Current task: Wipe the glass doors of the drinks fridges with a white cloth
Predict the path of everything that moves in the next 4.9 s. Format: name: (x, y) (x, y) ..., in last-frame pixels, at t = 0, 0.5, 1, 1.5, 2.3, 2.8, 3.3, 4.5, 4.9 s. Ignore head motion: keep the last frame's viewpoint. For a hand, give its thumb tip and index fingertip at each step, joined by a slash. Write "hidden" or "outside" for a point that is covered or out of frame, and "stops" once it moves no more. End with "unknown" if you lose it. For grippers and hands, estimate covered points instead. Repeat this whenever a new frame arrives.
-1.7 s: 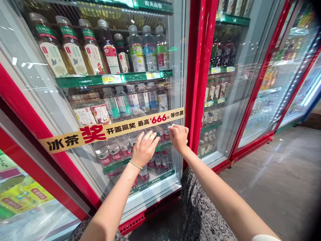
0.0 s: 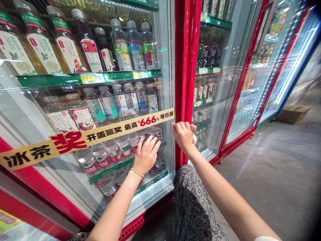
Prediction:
white cloth: (194, 139) (175, 125) (176, 125) (167, 135) (172, 136) (171, 129) (170, 133) (167, 139) (163, 141)
left hand: (155, 151)/(161, 141) (155, 152)/(161, 143) (148, 153)/(152, 142) (145, 156)/(147, 144) (145, 157)/(146, 146) stops
right hand: (176, 123)/(176, 127) (172, 136)/(171, 124) (173, 140)/(173, 126) (169, 146)/(168, 131) (167, 146)/(168, 132) (168, 140)/(164, 127) (169, 142)/(167, 129) (165, 148)/(162, 136) (162, 150)/(157, 140)

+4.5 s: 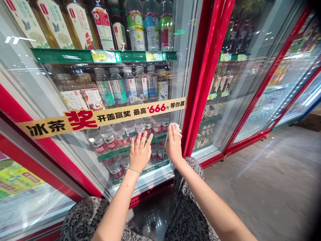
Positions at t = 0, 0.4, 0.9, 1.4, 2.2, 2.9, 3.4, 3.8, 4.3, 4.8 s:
white cloth: (175, 129) (169, 131) (169, 130) (168, 127) (163, 134) (158, 136) (148, 139) (148, 137) (153, 138) (145, 139)
right hand: (171, 138)/(170, 126) (168, 140)/(164, 129) (167, 139)/(164, 128) (164, 139)/(161, 127) (159, 142)/(157, 130) (154, 144)/(153, 129) (144, 149)/(142, 133) (146, 148)/(143, 132) (148, 149)/(146, 134) (138, 147)/(128, 138)

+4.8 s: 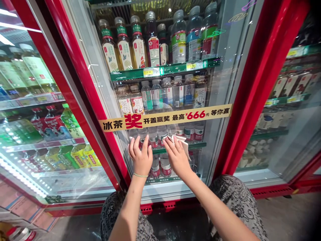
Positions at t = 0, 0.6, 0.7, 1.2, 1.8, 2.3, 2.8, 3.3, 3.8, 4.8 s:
white cloth: (181, 144) (174, 139) (179, 137) (171, 138) (171, 134) (172, 136) (174, 134) (175, 134) (170, 134) (173, 144)
left hand: (148, 146)/(147, 137) (140, 142)/(140, 133) stops
right hand: (172, 151)/(166, 140) (166, 148)/(157, 143) (169, 147)/(160, 140) (164, 148)/(155, 142) (162, 146)/(153, 141) (163, 149)/(154, 144) (163, 146)/(155, 139) (165, 145)/(156, 140) (170, 141)/(161, 136) (170, 143)/(165, 135)

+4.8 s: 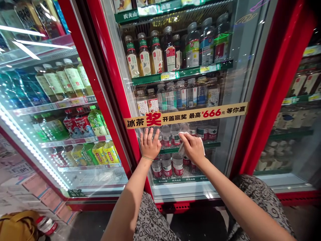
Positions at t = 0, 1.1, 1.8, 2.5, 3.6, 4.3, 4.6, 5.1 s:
white cloth: (190, 141) (189, 141) (188, 143) (191, 139) (187, 138) (194, 134) (193, 134) (186, 139)
right hand: (187, 140)/(182, 132) (183, 142)/(178, 132) (179, 142)/(171, 134) (180, 139)/(172, 133) (178, 141)/(169, 137) (181, 138)/(173, 134) (181, 138)/(172, 134) (175, 143)/(167, 142)

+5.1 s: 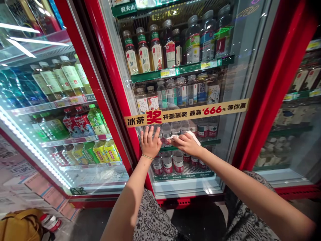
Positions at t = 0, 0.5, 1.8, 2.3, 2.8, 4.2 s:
white cloth: (187, 137) (181, 135) (180, 136) (182, 133) (179, 136) (178, 135)
left hand: (158, 138)/(159, 129) (151, 139)/(152, 130) (150, 141)/(151, 133) stops
right hand: (176, 141)/(167, 140) (172, 139)/(164, 136) (171, 139)/(162, 137) (172, 137)/(163, 133) (169, 140)/(160, 137) (169, 139)/(160, 136)

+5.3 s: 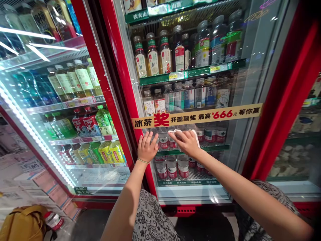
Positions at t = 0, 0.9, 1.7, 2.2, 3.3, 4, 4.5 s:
left hand: (156, 143)/(158, 135) (156, 143)/(157, 135) (156, 143)/(157, 135) (156, 143)/(158, 135) (154, 143)/(155, 135) (151, 143)/(151, 134) (151, 142)/(151, 134)

